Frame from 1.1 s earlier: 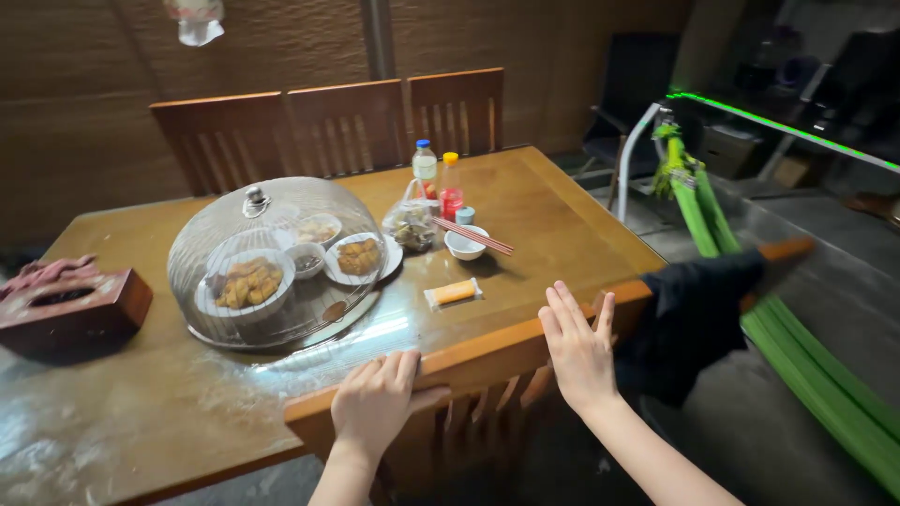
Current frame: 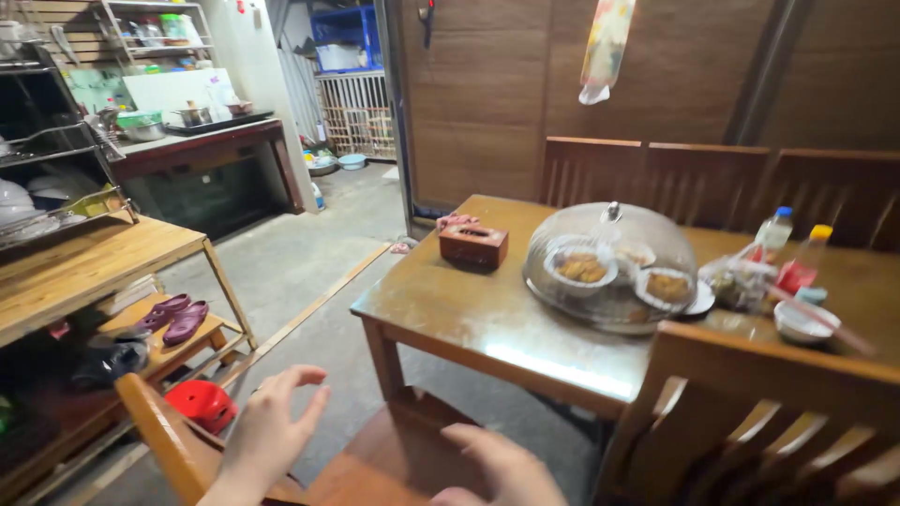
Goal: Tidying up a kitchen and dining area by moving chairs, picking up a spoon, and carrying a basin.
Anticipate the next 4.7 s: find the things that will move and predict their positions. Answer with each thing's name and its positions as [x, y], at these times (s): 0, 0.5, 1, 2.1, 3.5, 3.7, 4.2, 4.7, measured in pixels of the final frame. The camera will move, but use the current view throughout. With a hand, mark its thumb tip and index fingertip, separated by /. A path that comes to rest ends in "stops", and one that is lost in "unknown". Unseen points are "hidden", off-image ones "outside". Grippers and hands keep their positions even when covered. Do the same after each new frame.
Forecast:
wooden chair with slatted back: [302, 478] [293, 483] [314, 461] [467, 404] [514, 333] [513, 339] [505, 319] hidden
left hand: [325, 400]/[322, 384] [206, 438]/[218, 446] [270, 403]/[286, 413] [468, 409]/[453, 372] [506, 328]/[495, 299] [504, 334]/[494, 306] [585, 363]/[627, 307] [870, 430]/outside

